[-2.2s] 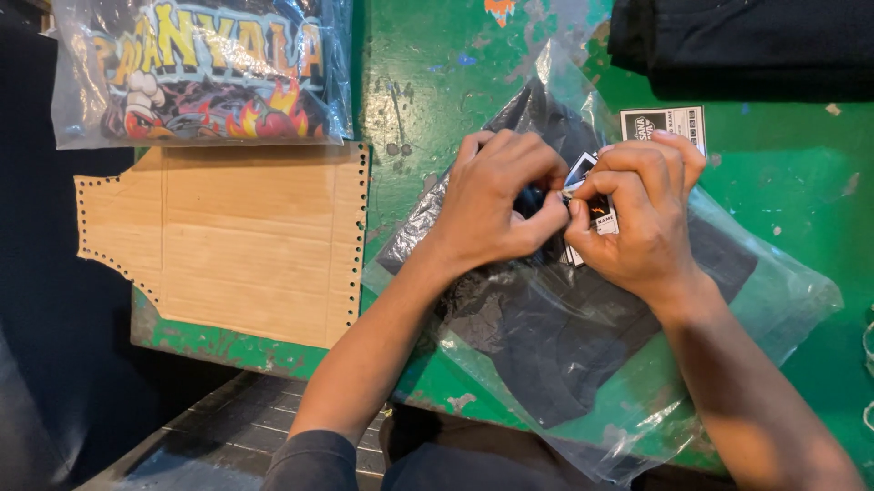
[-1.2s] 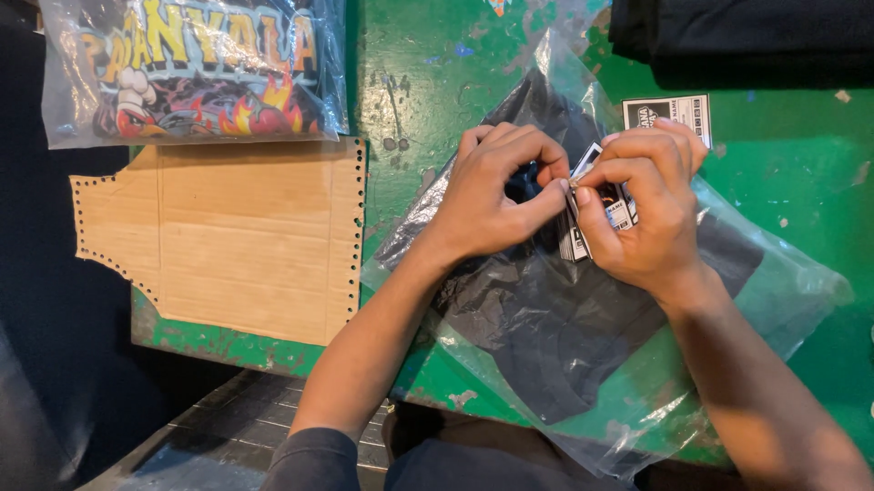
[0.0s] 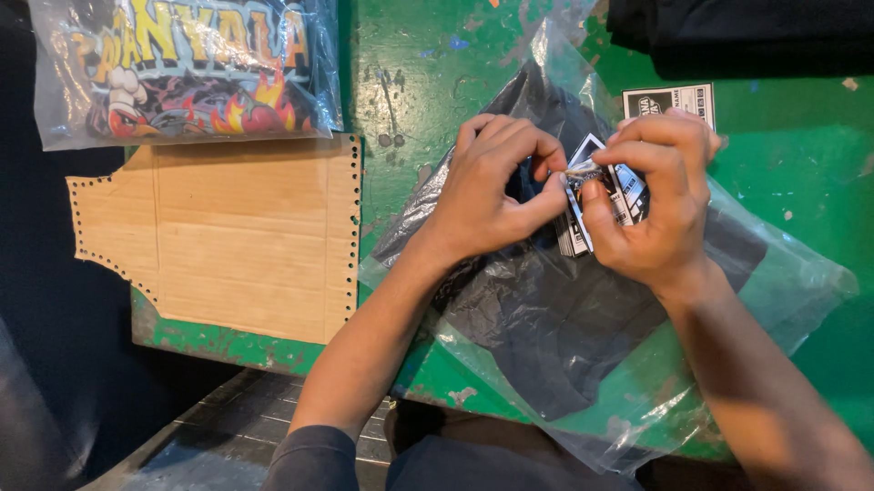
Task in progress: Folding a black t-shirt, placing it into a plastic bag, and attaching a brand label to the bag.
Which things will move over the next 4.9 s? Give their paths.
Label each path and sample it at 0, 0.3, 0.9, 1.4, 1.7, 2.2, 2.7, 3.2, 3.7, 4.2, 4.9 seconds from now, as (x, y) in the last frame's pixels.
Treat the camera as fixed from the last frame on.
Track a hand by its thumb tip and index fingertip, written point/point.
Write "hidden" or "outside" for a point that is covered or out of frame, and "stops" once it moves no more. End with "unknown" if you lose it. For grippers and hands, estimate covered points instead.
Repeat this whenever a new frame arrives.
left hand: (556, 180)/(554, 177) (559, 174)/(552, 174) (562, 182)/(558, 179) (565, 192)/(565, 182) (558, 198)/(556, 187) (553, 179)/(552, 179) (557, 180)/(554, 182) (557, 177)/(556, 178) (556, 188)/(553, 186) stops
right hand: (591, 178)/(606, 154) (582, 165)/(582, 172) (576, 171)/(585, 179) (580, 179)/(586, 185) (576, 187)/(582, 189) (582, 185)/(584, 177) (578, 179)/(583, 183) (585, 174)/(579, 176) (576, 182)/(582, 185) (568, 181)/(578, 187) (575, 181)/(578, 185)

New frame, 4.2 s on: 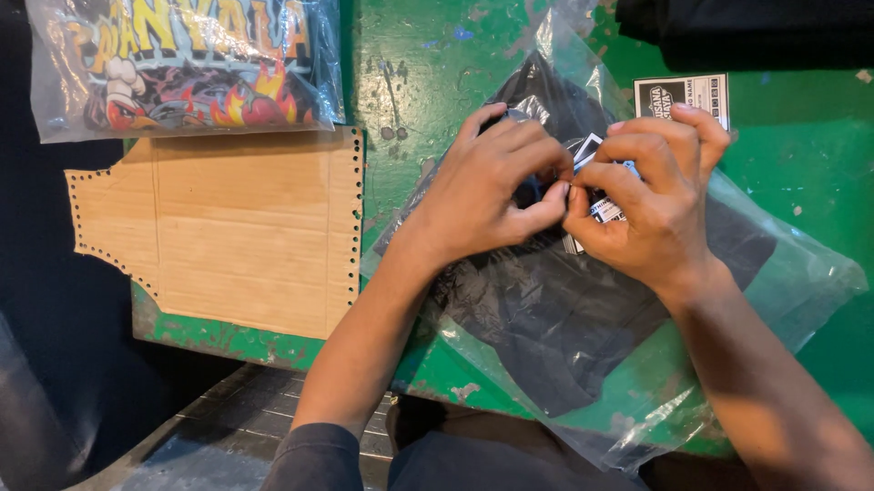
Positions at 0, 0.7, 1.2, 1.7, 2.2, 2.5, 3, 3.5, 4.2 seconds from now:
left hand: (559, 186)/(557, 178) (561, 181)/(564, 173) (559, 180)/(562, 171) (571, 167)/(569, 168) (562, 157)/(563, 159) (567, 159)/(568, 160) (568, 178)/(572, 165) (569, 168)/(567, 165) (574, 162)/(572, 161)
right hand: (573, 174)/(584, 180) (581, 174)/(584, 178) (585, 175)/(583, 179) (626, 143)/(624, 133) (582, 171)/(585, 157) (582, 160)/(588, 159) (594, 162)/(594, 163) (592, 165)/(596, 165) (593, 162)/(598, 151)

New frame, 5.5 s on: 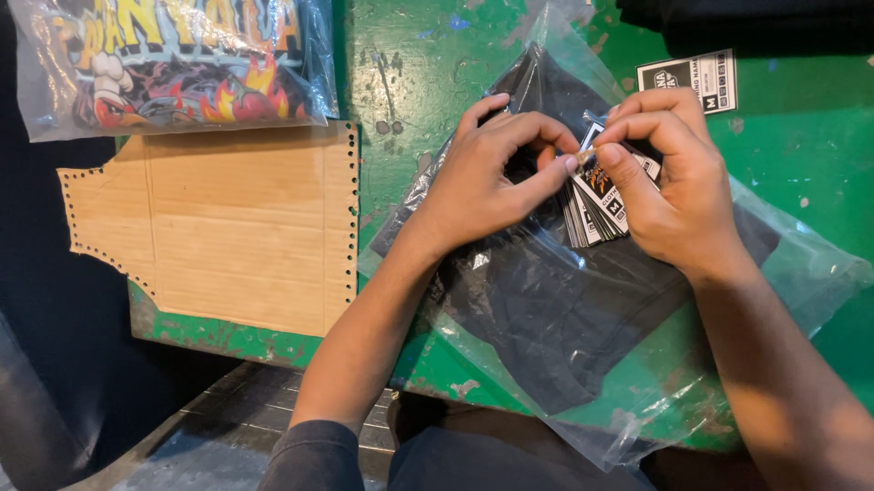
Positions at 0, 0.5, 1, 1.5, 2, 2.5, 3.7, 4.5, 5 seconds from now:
left hand: (573, 161)/(572, 157) (573, 162)/(568, 159) (564, 161)/(565, 158) (568, 161)/(565, 161) (559, 170)/(553, 170) (562, 170)/(554, 168) (566, 160)/(565, 158) (561, 168)/(559, 165) (557, 167)/(557, 167)
right hand: (604, 143)/(606, 140) (603, 148)/(604, 141) (594, 152)/(603, 134) (591, 148)/(593, 155) (600, 159)/(604, 152) (581, 165)/(590, 161) (587, 160)/(593, 158) (588, 161)/(595, 157) (581, 160)/(591, 157)

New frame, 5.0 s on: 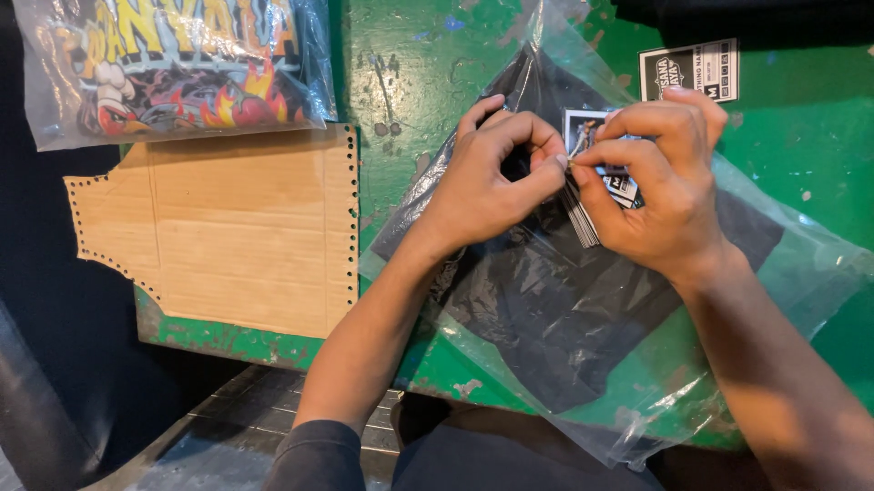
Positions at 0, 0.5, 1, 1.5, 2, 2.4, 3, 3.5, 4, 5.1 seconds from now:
left hand: (554, 164)/(554, 164) (563, 163)/(560, 163) (555, 163)/(552, 163) (549, 140)/(543, 143) (557, 131)/(556, 127) (568, 157)/(565, 152) (564, 162)/(559, 157) (557, 163)/(557, 163) (563, 151)/(559, 158) (569, 170)/(566, 170)
right hand: (579, 157)/(588, 154) (597, 164)/(597, 154) (617, 157)/(614, 144) (570, 166)/(579, 130) (589, 146)/(589, 138) (601, 143)/(605, 146) (591, 155)/(590, 150) (590, 146)/(592, 143) (581, 152)/(584, 146) (600, 168)/(612, 167)

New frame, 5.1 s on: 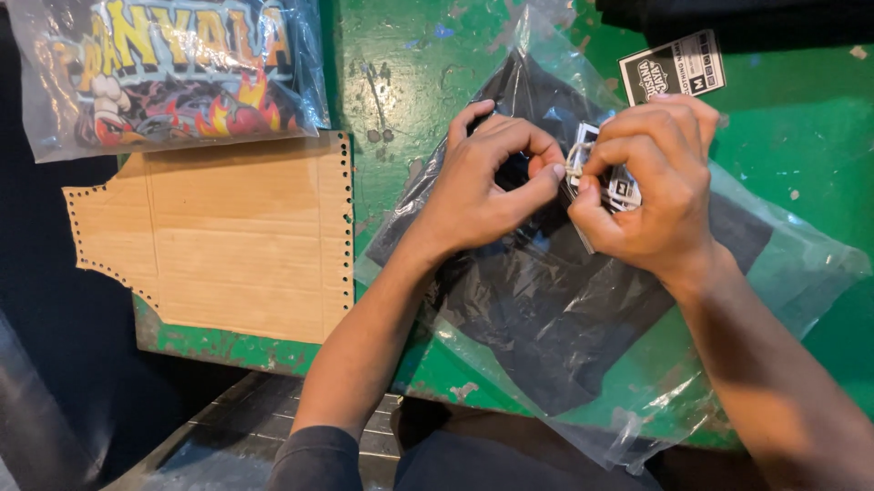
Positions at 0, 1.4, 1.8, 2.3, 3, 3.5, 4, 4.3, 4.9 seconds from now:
bundle of clothing tags tied with string: (602, 184) (596, 179) (598, 176) (595, 176) (590, 176) (597, 181) (604, 177) (597, 174) (583, 172)
left hand: (556, 173)/(553, 174) (556, 164)/(555, 167) (553, 157)/(550, 162) (552, 153)/(551, 156) (552, 158)/(548, 161) (550, 164)/(549, 165) (563, 159)/(565, 137) (565, 150)/(555, 147) (526, 118)/(520, 125)
right hand: (587, 171)/(598, 170) (561, 163)/(578, 159) (588, 174)/(596, 163) (625, 157)/(617, 159) (573, 150)/(575, 146) (591, 157)/(599, 158) (600, 133)/(604, 126) (597, 133)/(597, 120) (582, 137)/(574, 118)

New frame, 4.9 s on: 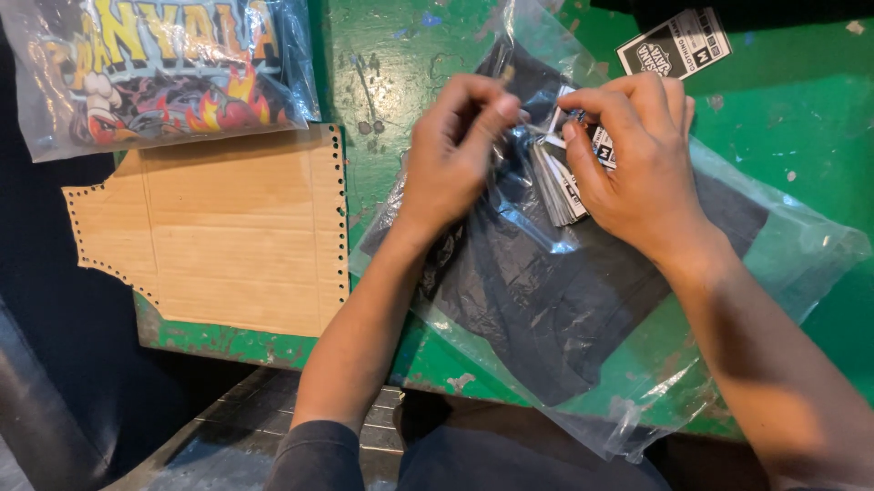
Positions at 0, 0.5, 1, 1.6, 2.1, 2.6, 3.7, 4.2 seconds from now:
bundle of clothing tags tied with string: (574, 158) (572, 161) (600, 165) (595, 170) (596, 162) (595, 164) (601, 163) (601, 168)
left hand: (514, 104)/(509, 112) (510, 99)/(504, 105) (563, 155)/(572, 136) (550, 147)/(544, 149) (558, 140)/(557, 139) (554, 149)/(552, 142) (566, 149)/(564, 140) (570, 165)/(566, 157)
right hand: (572, 123)/(564, 103) (542, 142)/(545, 115) (589, 122)/(598, 123) (591, 127)/(595, 128) (583, 124)/(592, 114) (570, 131)/(580, 125) (585, 145)/(593, 146) (583, 158)/(589, 159)

